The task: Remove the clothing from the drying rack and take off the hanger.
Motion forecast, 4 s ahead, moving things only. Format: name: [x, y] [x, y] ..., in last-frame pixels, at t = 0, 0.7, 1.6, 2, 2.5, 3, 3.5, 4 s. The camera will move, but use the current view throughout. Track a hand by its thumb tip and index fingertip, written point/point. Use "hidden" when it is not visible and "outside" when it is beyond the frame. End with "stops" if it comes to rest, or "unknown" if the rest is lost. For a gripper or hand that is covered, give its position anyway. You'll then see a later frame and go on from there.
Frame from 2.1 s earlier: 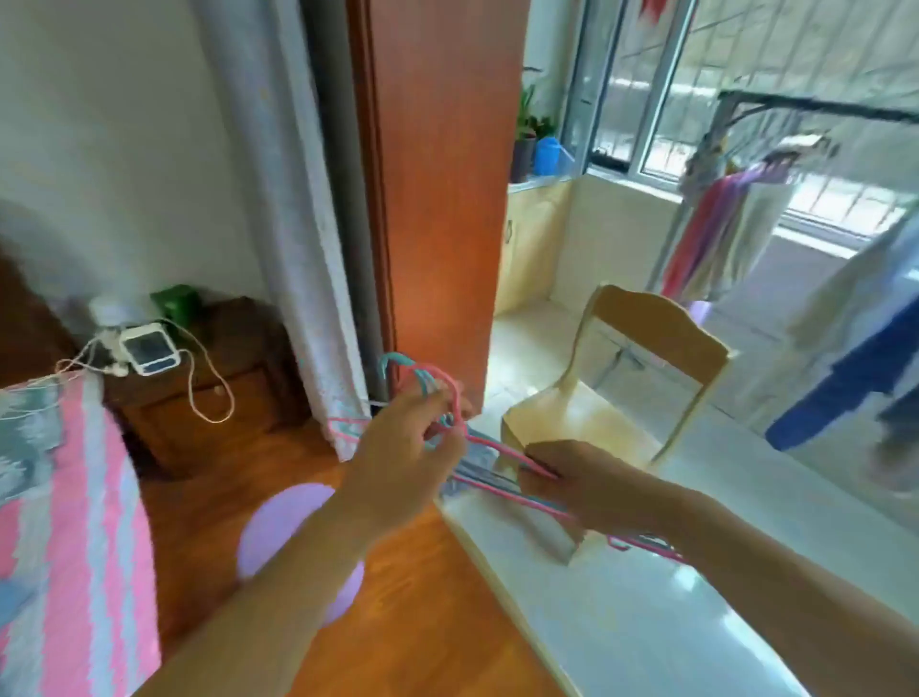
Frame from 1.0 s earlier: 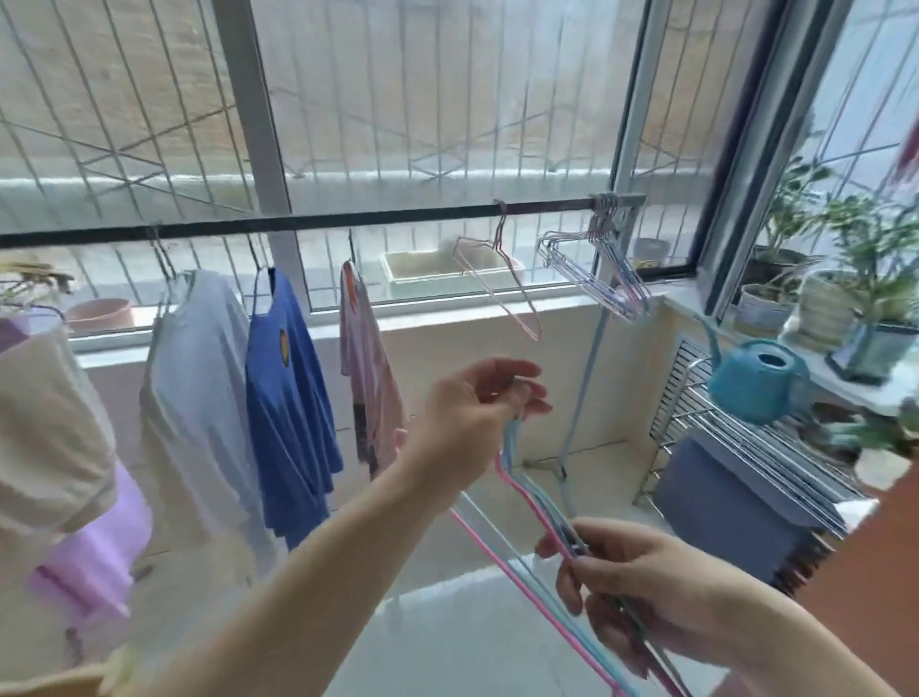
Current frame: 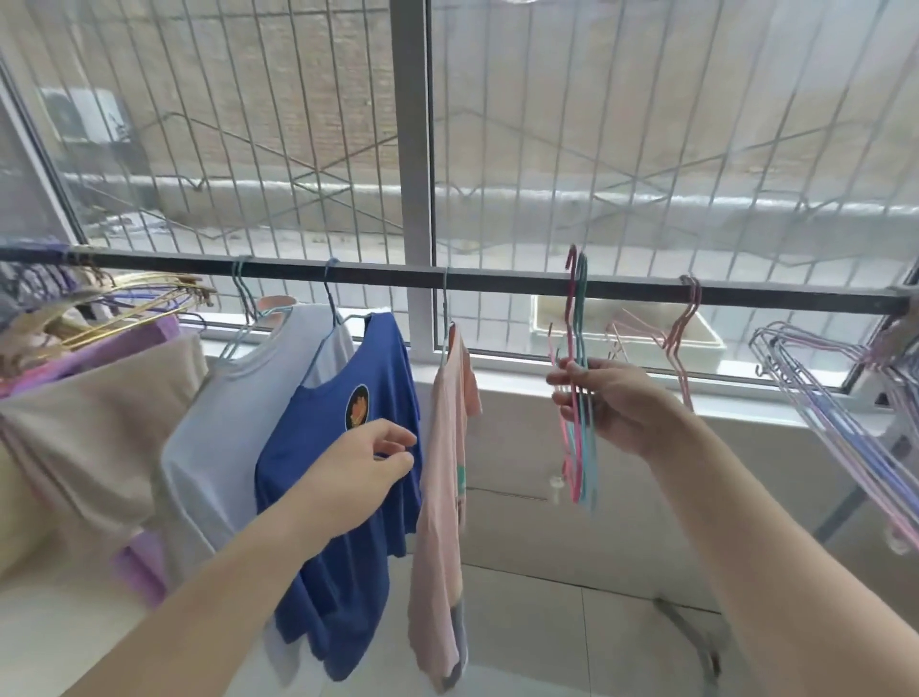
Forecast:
bunch of pink and teal hangers: [577, 410] [594, 413] [424, 351] [424, 351] [424, 351] hidden hidden hidden
bunch of blue and teal hangers: [333, 323] [333, 323] [400, 336] [397, 333] [360, 340] [271, 516] hidden hidden
pink shirt with teal print: [442, 510] [442, 510] [405, 503] [403, 500] [386, 511] [351, 696] hidden hidden
blue T-shirt with yellow print: [345, 489] [345, 489] [369, 477] [374, 467] [387, 462] outside hidden hidden
cream T-shirt with cartoon print: [184, 553] [184, 553] [201, 538] [254, 500] [381, 530] outside outside hidden
white T-shirt with small logo: [237, 431] [237, 431] [277, 458] [298, 460] [356, 511] outside hidden hidden
left hand: [405, 448]/[415, 434] [370, 418]/[383, 402] [231, 333]/[221, 324] [274, 337]/[284, 342] [334, 357]/[351, 357] [289, 547]/[318, 541] unknown
right hand: [563, 368]/[553, 374] [648, 392]/[670, 361] [376, 344]/[369, 347] [365, 353]/[366, 349] [337, 365]/[324, 356] [277, 574]/[280, 588] unknown

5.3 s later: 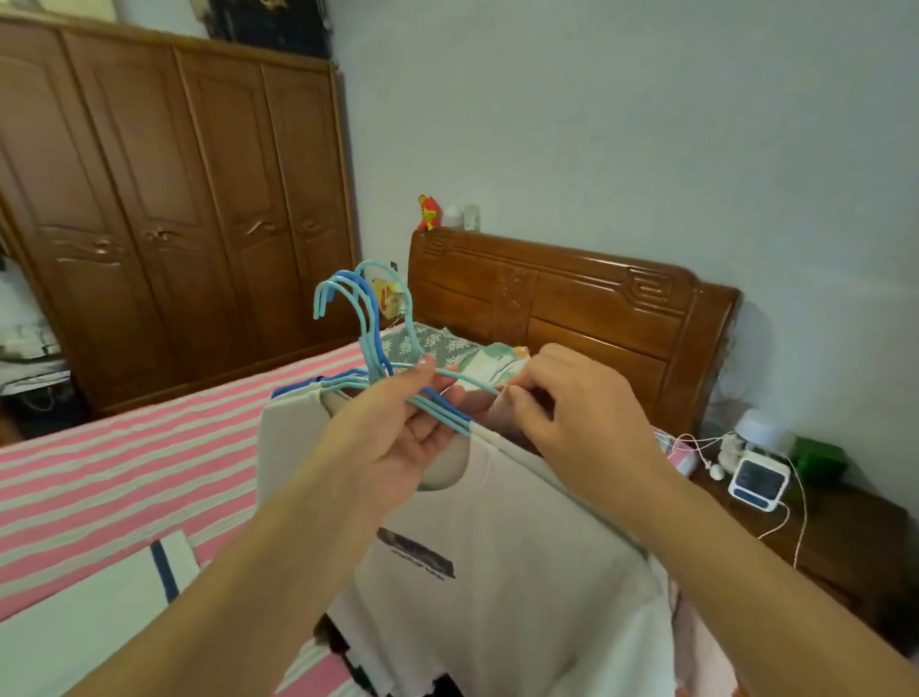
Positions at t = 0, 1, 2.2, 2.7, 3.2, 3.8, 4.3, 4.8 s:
bunch of blue and teal hangers: [395, 374] [357, 395] [313, 386] [297, 339] [344, 308] [341, 362] [326, 389] [334, 464]
pink shirt with teal print: [692, 618] [524, 378] [453, 400] stops
blue T-shirt with yellow print: [299, 387] [420, 423] [356, 487] [373, 431] [393, 412] [416, 391] [444, 419] [493, 458]
cream T-shirt with cartoon print: hidden [474, 430] [335, 409] [359, 457] hidden hidden [455, 425] hidden
white T-shirt with small logo: [481, 575] [443, 473] [273, 497] [362, 491] [407, 412] [428, 446] [424, 466] [420, 516]
left hand: [442, 360]/[452, 370] [374, 391]/[376, 386] [332, 395]/[331, 401] [298, 316]/[302, 317] [368, 305]/[368, 301] [366, 356]/[363, 353] [338, 383]/[348, 377] [345, 435]/[337, 447]
right hand: [509, 387]/[505, 399] [538, 394]/[535, 397] [393, 402]/[404, 418] [385, 322]/[371, 330] [441, 340]/[429, 341] [430, 388]/[423, 378] [473, 411]/[480, 410] [532, 362]/[531, 370]

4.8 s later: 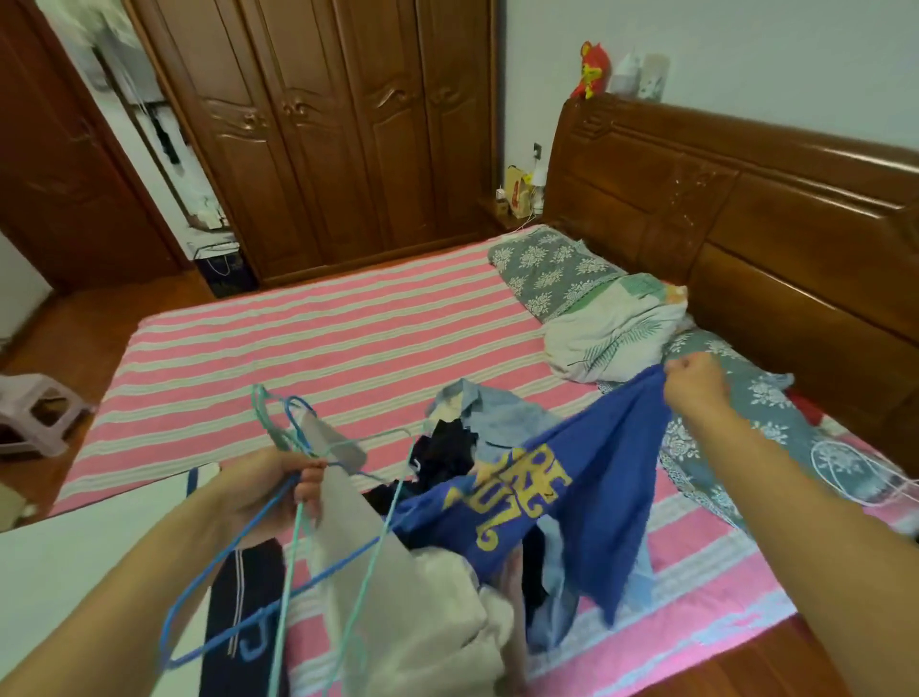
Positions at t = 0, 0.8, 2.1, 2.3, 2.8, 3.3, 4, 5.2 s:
bunch of blue and teal hangers: [299, 496] [287, 390] [297, 330] [288, 311] [314, 422] [205, 457] [258, 327] [344, 295]
blue T-shirt with yellow print: [567, 489] [539, 372] [563, 484] [567, 503] stops
cream T-shirt with cartoon print: hidden hidden [468, 398] [533, 406] [497, 526] [533, 476] [516, 270] hidden
white T-shirt with small logo: [402, 604] [391, 541] [438, 489] [418, 473] [356, 533] [292, 572] [385, 535] [493, 523]
left hand: [325, 452]/[312, 466] [298, 368]/[301, 353] [323, 315]/[324, 294] [289, 286]/[297, 275] [334, 391]/[329, 401] [209, 393]/[190, 431] [240, 294]/[256, 285] [280, 338]/[285, 321]
right hand: [670, 361]/[665, 371] [507, 206]/[501, 212] [502, 370]/[519, 393] [588, 373]/[603, 398] [569, 380]/[578, 393] [654, 369]/[668, 364] outside/[600, 19] [626, 465]/[616, 477]

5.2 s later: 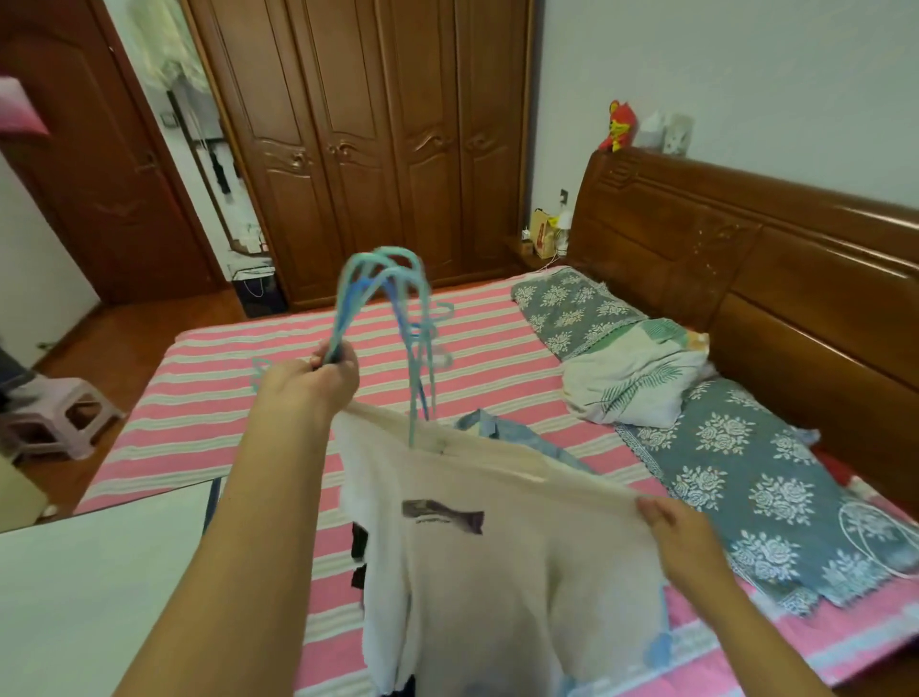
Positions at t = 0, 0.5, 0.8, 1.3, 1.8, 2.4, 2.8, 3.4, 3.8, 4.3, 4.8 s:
bunch of blue and teal hangers: [381, 323] [341, 382] [314, 422] [264, 498] [405, 527] outside hidden hidden hidden hidden hidden
white T-shirt with small logo: [503, 560] [486, 590] [483, 569] [473, 316] [515, 503] [515, 503] [515, 503] hidden hidden hidden hidden
right hand: [641, 506]/[631, 518] [554, 490]/[551, 501] [541, 428]/[532, 439] [516, 117]/[494, 131] [426, 537]/[428, 545] outside unknown

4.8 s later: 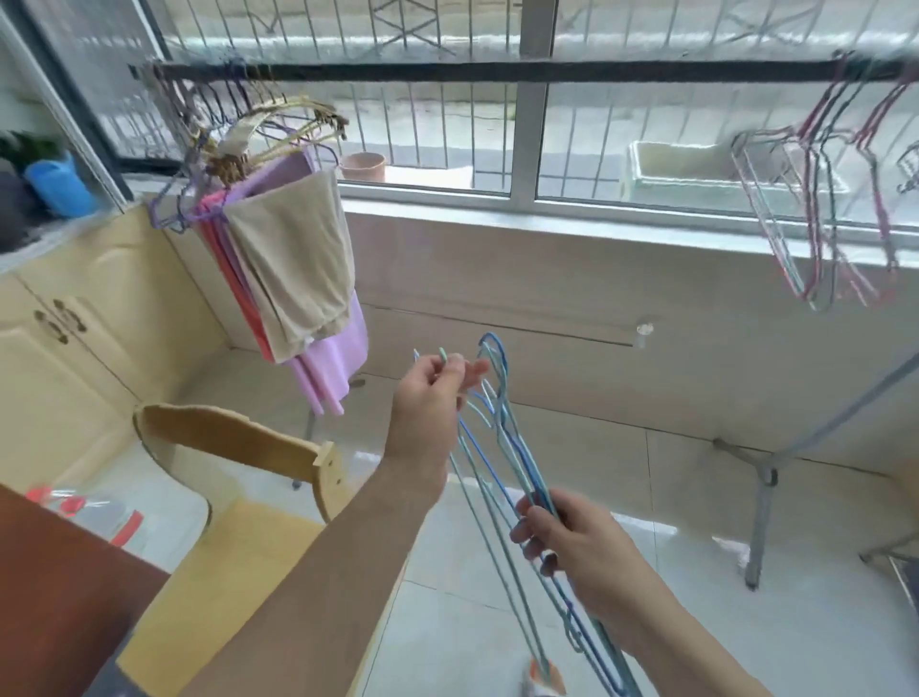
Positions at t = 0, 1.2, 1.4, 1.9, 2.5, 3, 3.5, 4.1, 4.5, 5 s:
bunch of pink and teal hangers: [790, 208] [790, 208] [790, 208] [790, 208] [790, 208] [790, 208] [790, 208] [790, 208] [790, 208] [681, 210]
light pink hangers: [869, 208] [869, 208] [869, 208] [869, 208] [869, 208] [869, 208] [869, 208] [869, 208] [869, 208] [702, 211]
bunch of blue and teal hangers: [510, 467] [578, 309] [582, 306] [617, 279] [621, 280] [632, 261] [685, 155] [646, 182] [633, 189] [572, 179]
left hand: [458, 358]/[471, 369] [536, 234]/[544, 243] [562, 214]/[569, 217] [595, 190]/[610, 186] [613, 204]/[612, 198] [636, 171]/[639, 177] [619, 99]/[598, 92] [661, 174]/[655, 182] [637, 192]/[640, 192] [563, 201]/[577, 187]
right hand: [531, 514]/[516, 518] [593, 346]/[575, 353] [588, 335]/[569, 335] [636, 304]/[615, 302] [645, 306]/[623, 302] [628, 267]/[612, 273] [671, 97]/[650, 103] [639, 135]/[630, 176] [860, 126]/[916, 125] [706, 138]/[695, 145]

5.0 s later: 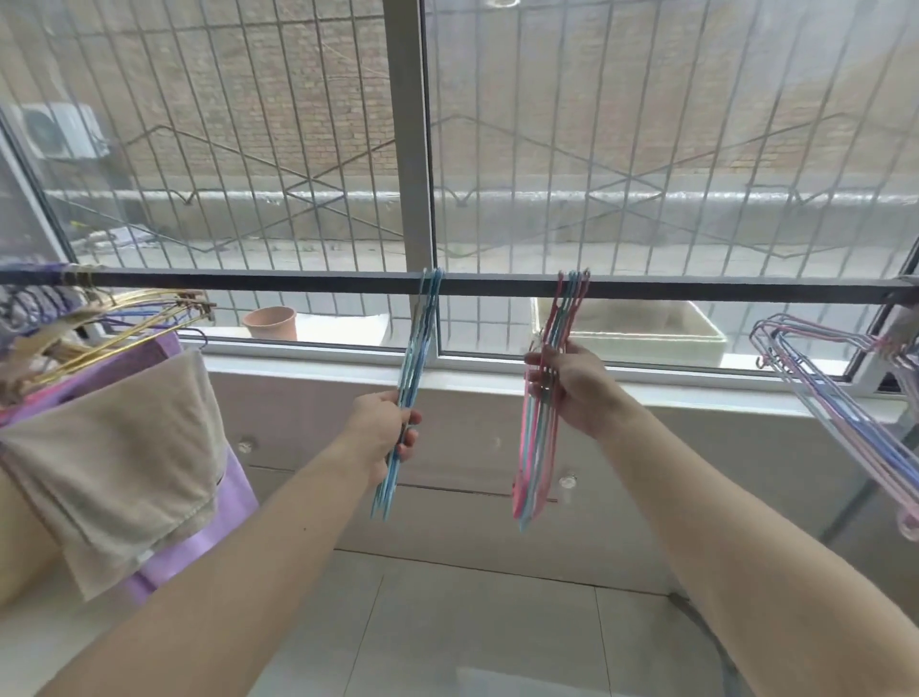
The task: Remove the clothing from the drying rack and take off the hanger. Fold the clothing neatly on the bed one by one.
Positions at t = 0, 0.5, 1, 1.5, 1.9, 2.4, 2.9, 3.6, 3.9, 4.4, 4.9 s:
bunch of pink and teal hangers: [537, 420] [449, 429] hidden hidden hidden hidden hidden hidden hidden hidden hidden
light pink hangers: [553, 428] [468, 437] hidden hidden hidden hidden hidden hidden hidden hidden hidden
left hand: [397, 426]/[414, 408] [358, 444]/[355, 413] unknown
right hand: [546, 352]/[540, 353] [463, 364]/[478, 356] unknown

